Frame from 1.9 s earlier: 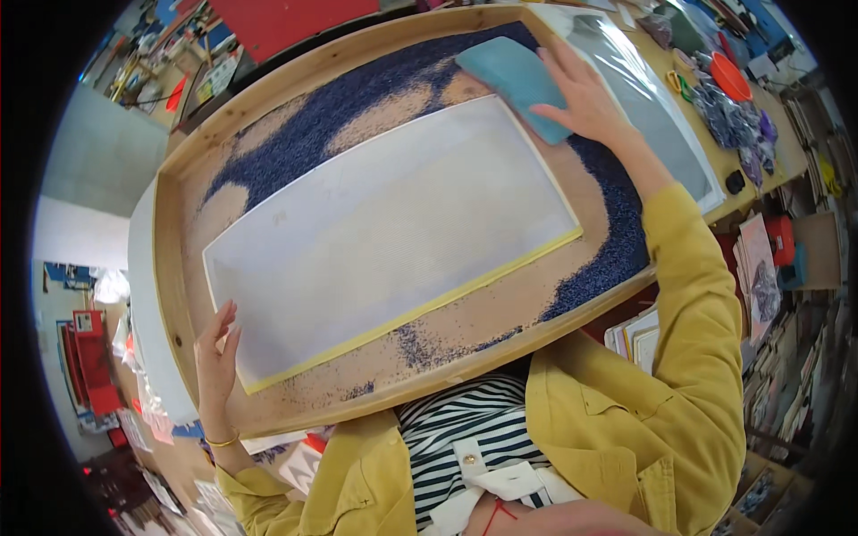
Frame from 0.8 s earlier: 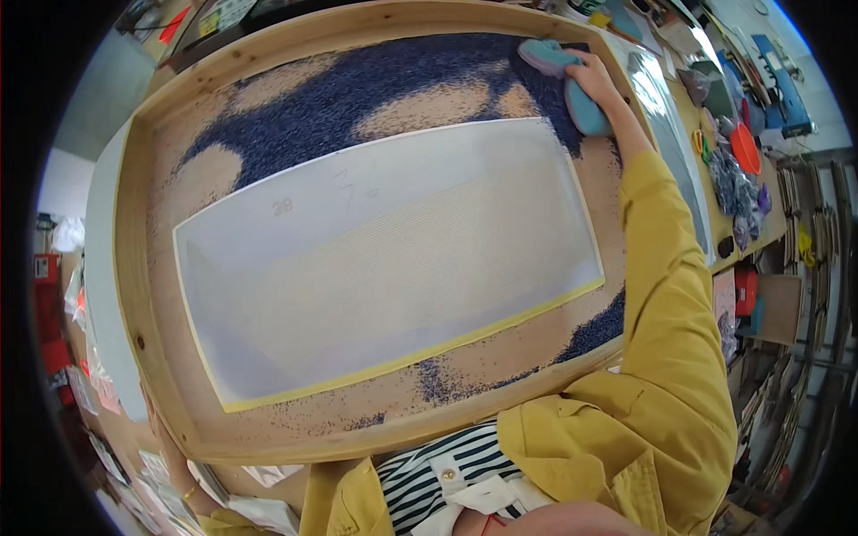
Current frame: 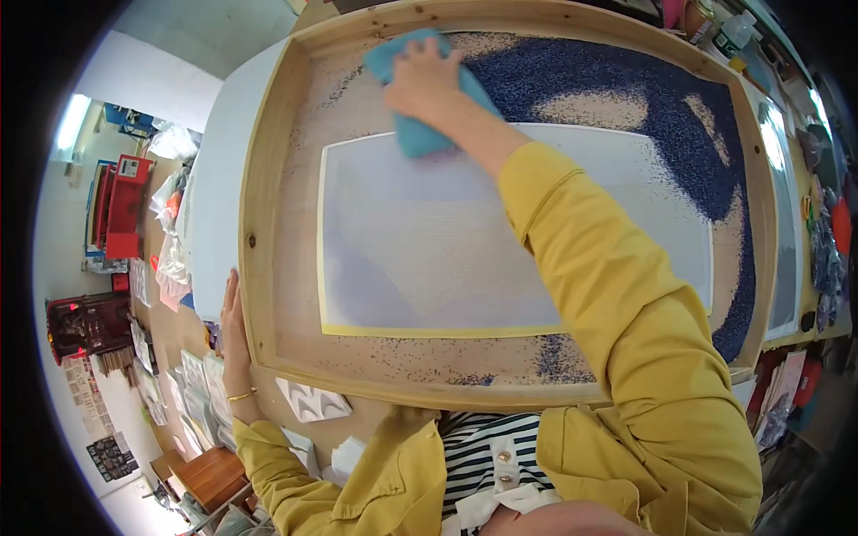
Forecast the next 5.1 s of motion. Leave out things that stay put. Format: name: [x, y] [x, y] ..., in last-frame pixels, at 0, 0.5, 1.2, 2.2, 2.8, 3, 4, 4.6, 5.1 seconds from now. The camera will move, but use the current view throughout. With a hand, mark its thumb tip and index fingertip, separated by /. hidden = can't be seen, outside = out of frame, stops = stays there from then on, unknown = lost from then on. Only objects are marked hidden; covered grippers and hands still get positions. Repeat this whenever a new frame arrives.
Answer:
teal ribbed cloth pad: [426, 94] [628, 91] [708, 163] [475, 286] [443, 271] [438, 292] [478, 245] [569, 237] [491, 233]
white transfer film sheet: [223, 181] [223, 181] [223, 181] [214, 281] [208, 299] [205, 308] [206, 296] [210, 257] [211, 250]
pile of dark blue rhinestones: [603, 87] [708, 151] [688, 169] [617, 199] [615, 208] [603, 217] [636, 215] [667, 214] [646, 198]
left hand: [252, 306]/[243, 274] [250, 310]/[242, 281] [204, 301]/[206, 286] [249, 278]/[245, 267] [249, 255]/[248, 250] [253, 263]/[249, 256] [268, 265]/[260, 255] stops
right hand: [393, 84]/[404, 66] [618, 62]/[630, 59] [702, 152]/[691, 129] [464, 285]/[430, 249] [409, 270]/[385, 248] [409, 318]/[384, 296] [399, 248]/[386, 204] [542, 211]/[540, 172] [462, 230]/[443, 199]

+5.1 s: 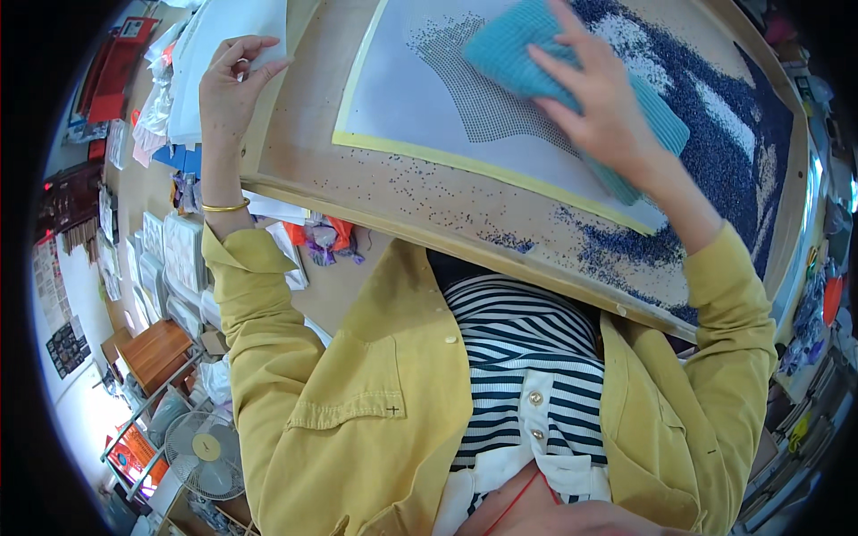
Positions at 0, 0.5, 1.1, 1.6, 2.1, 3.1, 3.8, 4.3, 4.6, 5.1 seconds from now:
teal ribbed cloth pad: [583, 91] [445, 59] [495, 22] [494, 1] outside outside [567, 69] [646, 57] [650, 123] [590, 113]
white transfer film sheet: [221, 29] [210, 55] [202, 77] [214, 75] [223, 48] [227, 40] [210, 49] [232, 21] [211, 26] [234, 15]
pile of dark blue rhinestones: [717, 147] [683, 79] [696, 71] [686, 73] [697, 65] [703, 73] [702, 114] [743, 143] [736, 168] [712, 166]
right hand: [548, 78]/[538, 42] [412, 74]/[378, 48] [448, 37]/[422, 12] [417, 18]/[417, 1] outside outside [525, 52]/[517, 14] [612, 25]/[637, 1] [640, 93]/[648, 64] [548, 80]/[568, 50]

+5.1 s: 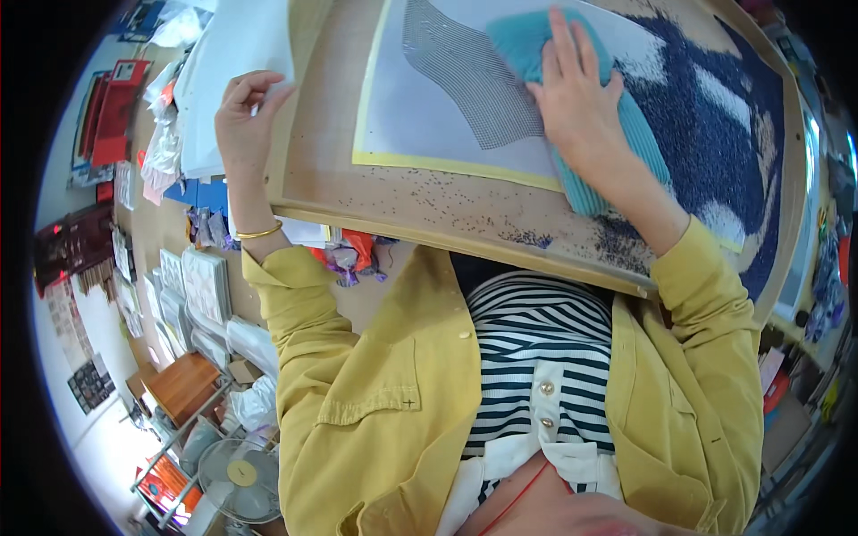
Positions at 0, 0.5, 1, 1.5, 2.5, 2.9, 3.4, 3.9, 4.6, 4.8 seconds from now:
teal ribbed cloth pad: [583, 110] [607, 163] [709, 157] [633, 107] [699, 109] [716, 174] [690, 178] [648, 175] [728, 160] [707, 139]
white transfer film sheet: [235, 54] [256, 37] [254, 22] [252, 26] [261, 18] [259, 26] [266, 12] [260, 18] stops
pile of dark blue rhinestones: [704, 141] [709, 163] [739, 172] [728, 141] [754, 164] [757, 204] [744, 215] [727, 204] [747, 201] [761, 189]
left hand: [291, 90]/[287, 83] [282, 87]/[280, 81] [276, 90]/[272, 84] [275, 93]/[270, 87] [274, 93]/[272, 87] [270, 96]/[268, 86] [271, 92]/[268, 80] [271, 94]/[268, 83] [263, 95]/[261, 90] [262, 97]/[261, 93]
right hand: [540, 85]/[554, 53] [589, 134]/[614, 100] [692, 128]/[707, 102] [603, 87]/[594, 47] [664, 59]/[679, 38] [706, 144]/[726, 125] [665, 147]/[694, 117] [642, 152]/[669, 124] [716, 141]/[724, 113] [694, 118]/[693, 87]

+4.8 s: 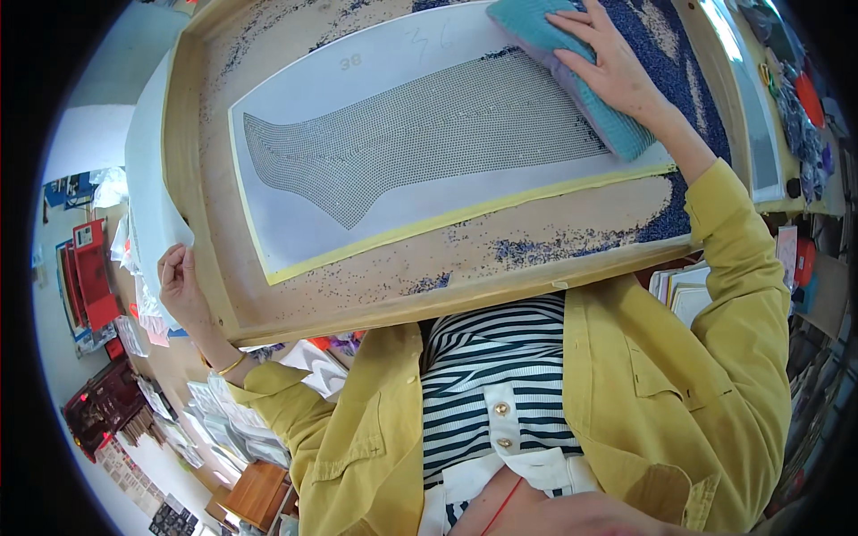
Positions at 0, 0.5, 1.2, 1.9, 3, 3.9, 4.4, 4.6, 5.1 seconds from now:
teal ribbed cloth pad: [583, 70] [576, 44] [637, 47] [593, 86] [649, 106] [605, 58] [640, 74] [663, 92] [624, 130]
pile of dark blue rhinestones: [670, 87] [661, 75] [691, 92] [693, 110] [709, 129] [689, 94] [708, 112] [708, 136] [702, 135]
right hand: [556, 57]/[540, 25] [523, 27]/outside [595, 19]/[612, 0] [564, 76]/[560, 40] [600, 83]/[603, 48] [562, 35]/outside [594, 55]/[606, 25] [637, 69]/[647, 46] [601, 107]/[622, 70]

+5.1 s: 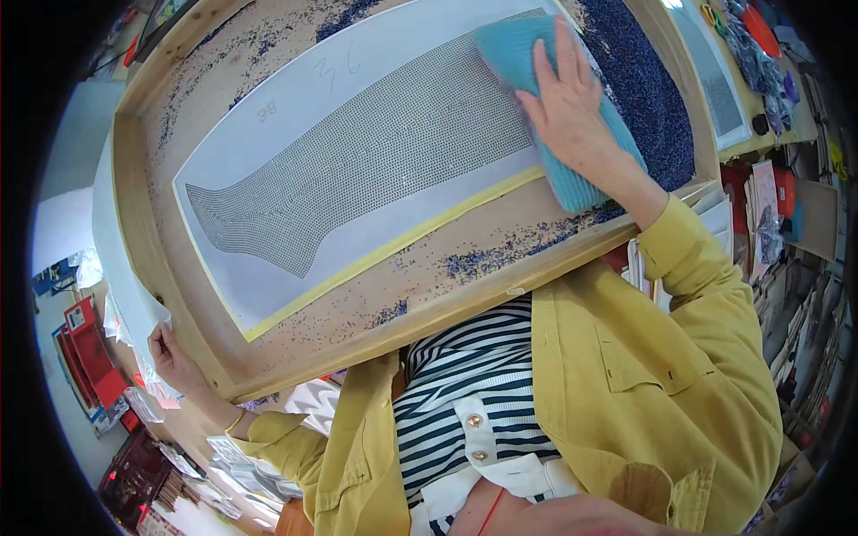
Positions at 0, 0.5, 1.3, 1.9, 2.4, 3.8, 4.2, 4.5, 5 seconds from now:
teal ribbed cloth pad: [560, 107] [586, 115] [612, 71] [611, 80] [570, 54] outside outside [608, 20] [608, 20]
pile of dark blue rhinestones: [646, 94] [651, 98] [669, 142] [664, 111] [657, 78] [653, 103] [668, 146] stops
right hand: [531, 89]/[546, 45] [579, 81]/[585, 42] [590, 58]/[579, 23] [564, 65]/[563, 29] [542, 57]/[523, 24] outside outside [578, 5]/outside [623, 72]/[617, 66]

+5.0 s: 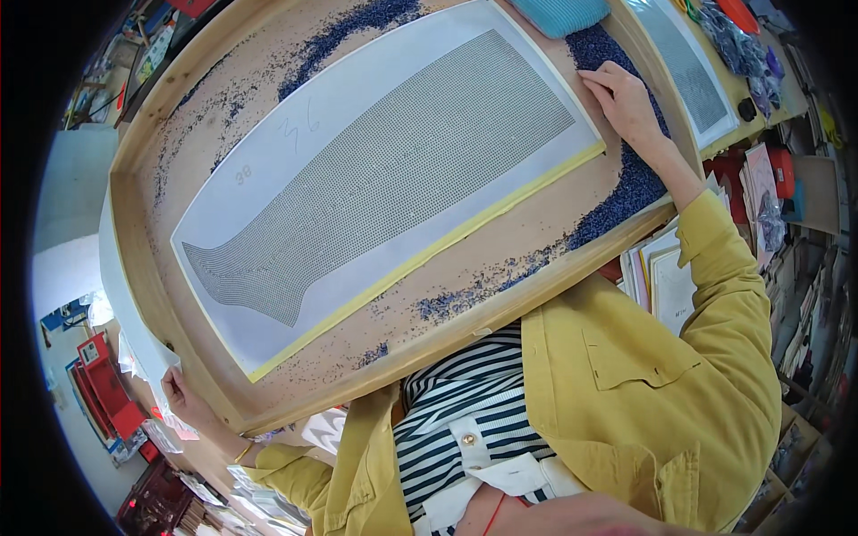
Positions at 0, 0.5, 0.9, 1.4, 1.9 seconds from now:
right hand: [591, 82]/[585, 76] [595, 94]/[586, 83] [599, 102]/[590, 90] [546, 145]/[519, 134] [556, 167]/[535, 161]

